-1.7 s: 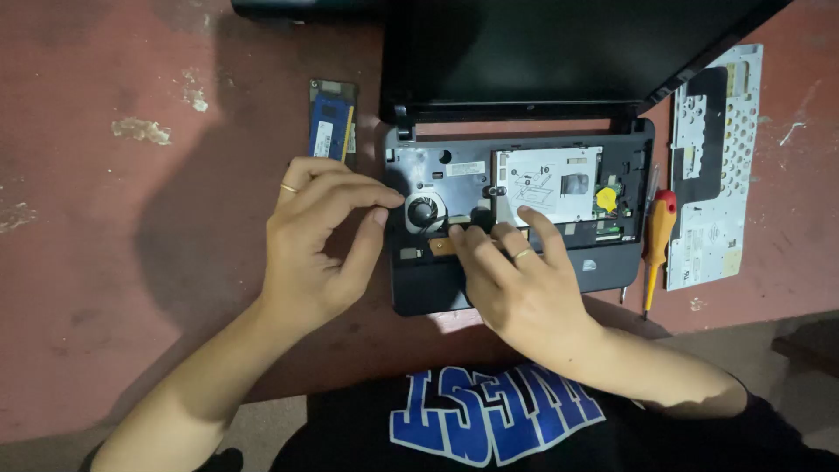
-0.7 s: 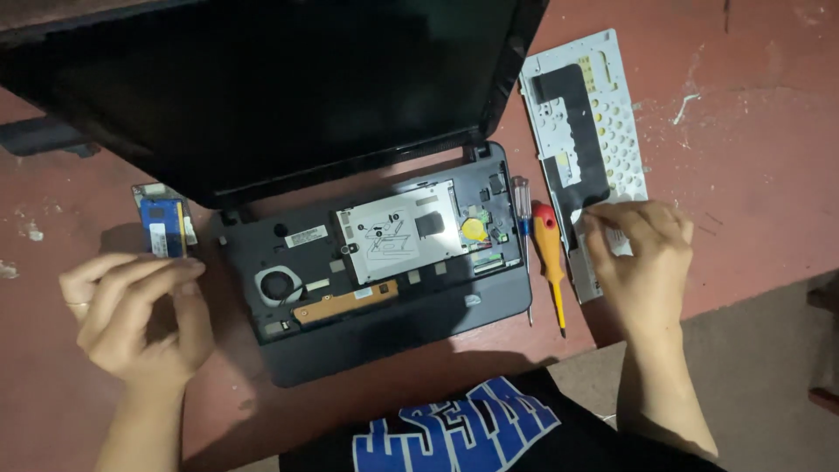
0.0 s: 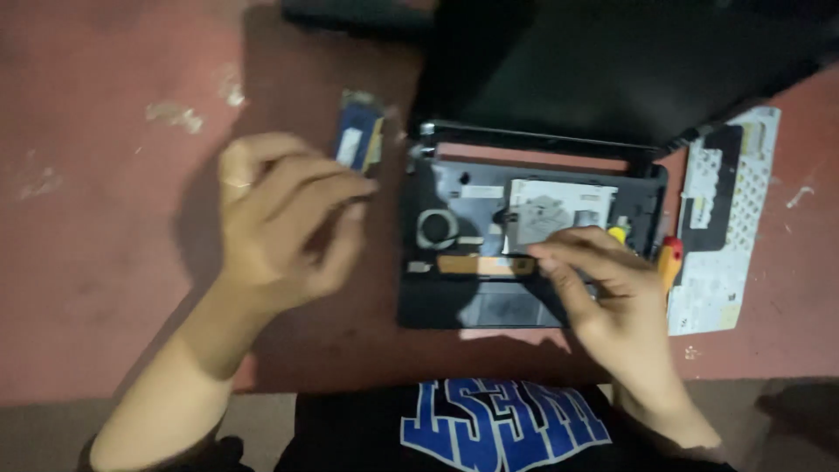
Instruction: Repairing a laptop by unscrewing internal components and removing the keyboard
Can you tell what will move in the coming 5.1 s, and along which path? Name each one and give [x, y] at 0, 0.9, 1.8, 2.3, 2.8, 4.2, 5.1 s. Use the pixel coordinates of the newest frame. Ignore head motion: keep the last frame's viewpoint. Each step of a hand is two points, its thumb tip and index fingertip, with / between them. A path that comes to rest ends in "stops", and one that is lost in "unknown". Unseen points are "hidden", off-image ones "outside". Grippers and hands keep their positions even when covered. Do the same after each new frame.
yellow screwdriver with red cap: [669, 269] [669, 269] [669, 269] [669, 269] [767, 279] [712, 227] [735, 232]
left hand: [353, 194]/[369, 189] [282, 206]/[312, 212] [370, 253]/[396, 244] [377, 267]/[403, 254] [405, 253]/[414, 251] [647, 206]/[739, 187] [732, 276]/[804, 200]
right hand: [543, 265]/[531, 248] [400, 262]/[397, 253] [423, 298]/[412, 260] [682, 263]/[700, 228] [753, 290]/[836, 237] [732, 246]/[768, 218] [762, 254]/[802, 224]

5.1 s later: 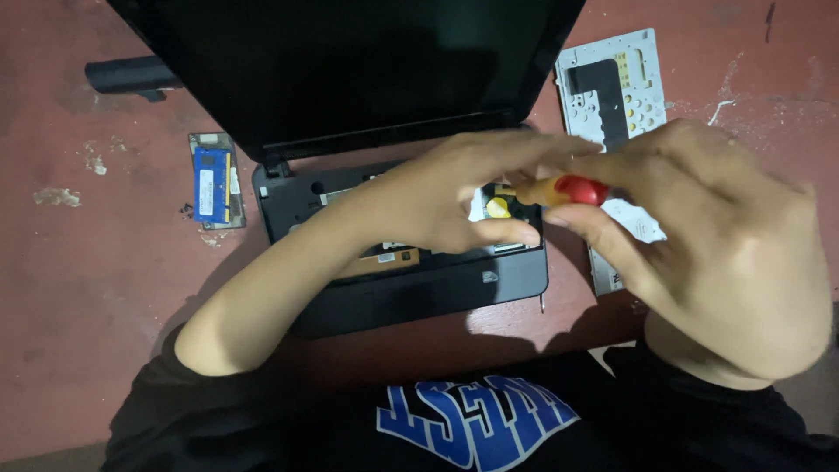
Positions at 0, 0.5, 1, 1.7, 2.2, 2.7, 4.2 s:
yellow screwdriver with red cap: [548, 191] [552, 180] [564, 197] [538, 195] [555, 205] [603, 203] [556, 223]
left hand: [545, 238]/[591, 146] [542, 195]/[563, 173] [545, 245]/[568, 148] [527, 221]/[579, 158] [526, 201]/[542, 194] [493, 207]/[503, 184] [492, 193]/[532, 182]
right hand: [553, 211]/[586, 171] [580, 241]/[602, 120] [507, 185]/[608, 219] [518, 197]/[583, 192] [540, 233]/[582, 188] [581, 184]/[652, 164] [579, 272]/[582, 244]

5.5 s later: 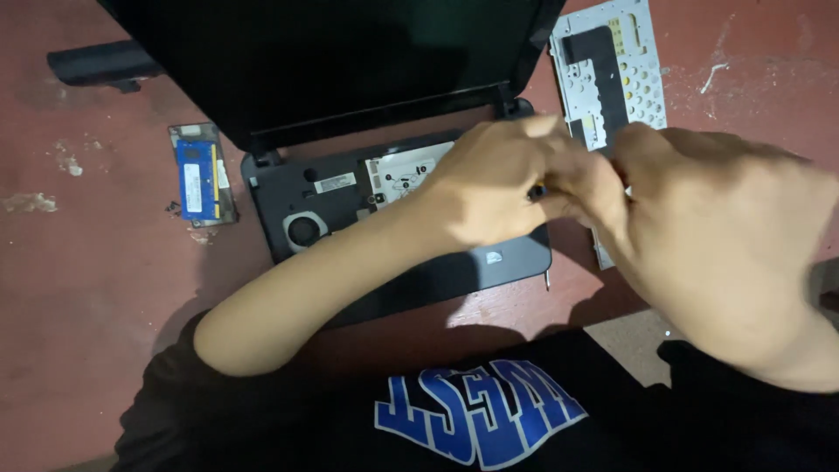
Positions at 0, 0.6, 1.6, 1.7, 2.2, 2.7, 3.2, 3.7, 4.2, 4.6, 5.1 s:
yellow screwdriver with red cap: hidden [572, 194] [592, 171] [599, 172] [629, 177] [584, 180] [586, 178] [602, 260] [592, 253] [559, 245] [573, 234]
left hand: [583, 214]/[570, 198] [576, 220]/[572, 176] [561, 172]/[601, 157] [558, 181]/[589, 173] [579, 193]/[601, 149] [516, 165]/[561, 186] [531, 181]/[534, 194] [492, 199]/[499, 168] [480, 201]/[495, 171] [475, 184]/[495, 168] [525, 316]/[539, 237]
right hand: [561, 151]/[640, 187] [585, 168]/[658, 210] [585, 227]/[616, 131] [650, 179]/[580, 164] [583, 158]/[686, 207] [557, 167]/[652, 205] [541, 192]/[625, 147] [591, 247]/[637, 259] [582, 240]/[629, 256] [532, 254]/[582, 252] [520, 237]/[625, 251]

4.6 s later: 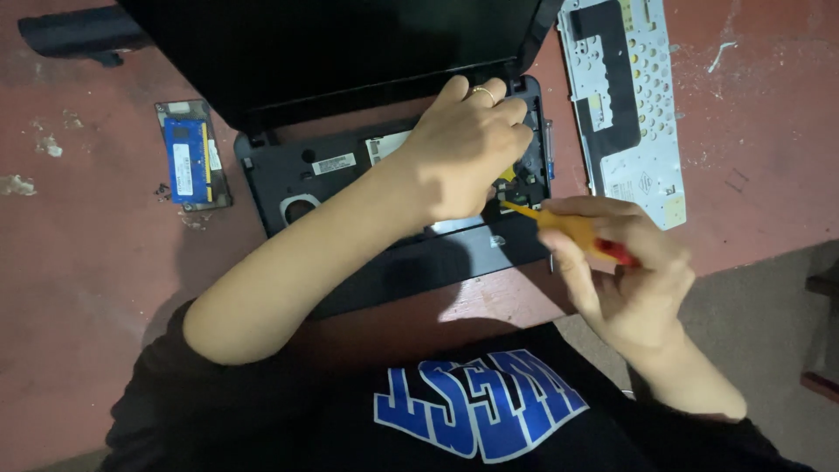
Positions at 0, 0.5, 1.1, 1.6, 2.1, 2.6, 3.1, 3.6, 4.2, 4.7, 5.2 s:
yellow screwdriver with red cap: [572, 231] [587, 219] [565, 211] [561, 222] [563, 223] [546, 225] [512, 238] [598, 189] [512, 253] [503, 257] [501, 266]
left hand: [479, 169]/[501, 153] [535, 303]/[551, 222] [509, 248]/[598, 179] [548, 240]/[544, 241] [553, 255]/[548, 251] [492, 232]/[532, 231] [519, 254]/[540, 241] [424, 304]/[421, 229] [422, 275]/[422, 221] [423, 275]/[418, 222] [420, 273]/[418, 230]
right hand: [543, 240]/[595, 237] [531, 222]/[639, 236] [558, 206]/[640, 227] [648, 250]/[561, 221] [653, 301]/[569, 223] [498, 223]/[612, 261] [571, 288]/[508, 259] [567, 208]/[585, 172] [501, 256]/[562, 275] [484, 268]/[535, 288] [483, 277]/[540, 299]

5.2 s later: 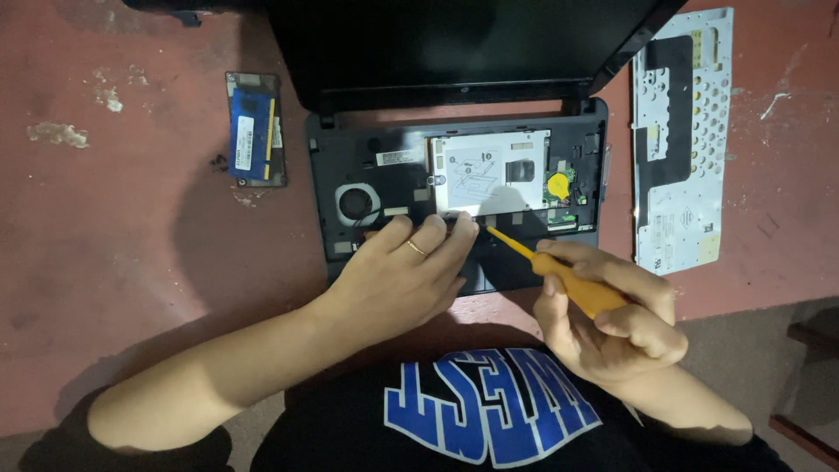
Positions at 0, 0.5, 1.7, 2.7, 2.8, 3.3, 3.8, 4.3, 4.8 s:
yellow screwdriver with red cap: [572, 281] [530, 266] [532, 242] [523, 260] [523, 262] [529, 263] [546, 255] [551, 248] [443, 276]
left hand: [463, 276]/[469, 232] [457, 271]/[463, 229] [494, 238]/[513, 235] [516, 290]/[577, 220] [514, 303]/[544, 227] [493, 245]/[526, 252] [512, 261]/[496, 260] [389, 248]/[404, 218] [366, 284]/[361, 242]
right hand: [548, 289]/[614, 318] [547, 324]/[547, 289] [510, 291]/[624, 262] [538, 298]/[570, 239] [502, 279]/[601, 269] [561, 306]/[512, 227] [518, 243]/[611, 286] [552, 272]/[622, 211] [437, 259]/[492, 285]

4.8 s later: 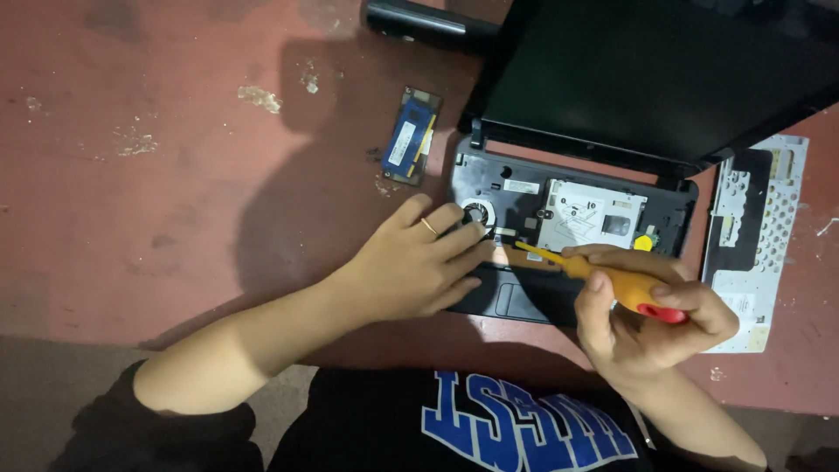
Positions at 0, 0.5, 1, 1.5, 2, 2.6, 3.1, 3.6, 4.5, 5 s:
yellow screwdriver with red cap: [604, 278] [589, 275] [593, 272] [584, 265] [560, 251] [569, 269] [566, 257] [542, 266] [543, 265] [545, 257]
left hand: [478, 283]/[488, 246] [470, 273]/[483, 243] [466, 275]/[489, 242] [474, 277]/[491, 244] [480, 282]/[492, 247] [509, 280]/[549, 237] [562, 280]/[554, 257] [539, 331]/[571, 260] [501, 254]/[531, 254] [514, 277]/[566, 268]
right hand: [597, 264]/[659, 289] [578, 262]/[630, 288] [582, 265]/[638, 289] [571, 260]/[622, 270] [551, 307]/[578, 247] [549, 280]/[607, 266] [582, 322]/[618, 218] [532, 281]/[569, 232] [498, 263]/[571, 256] [541, 294]/[567, 233]

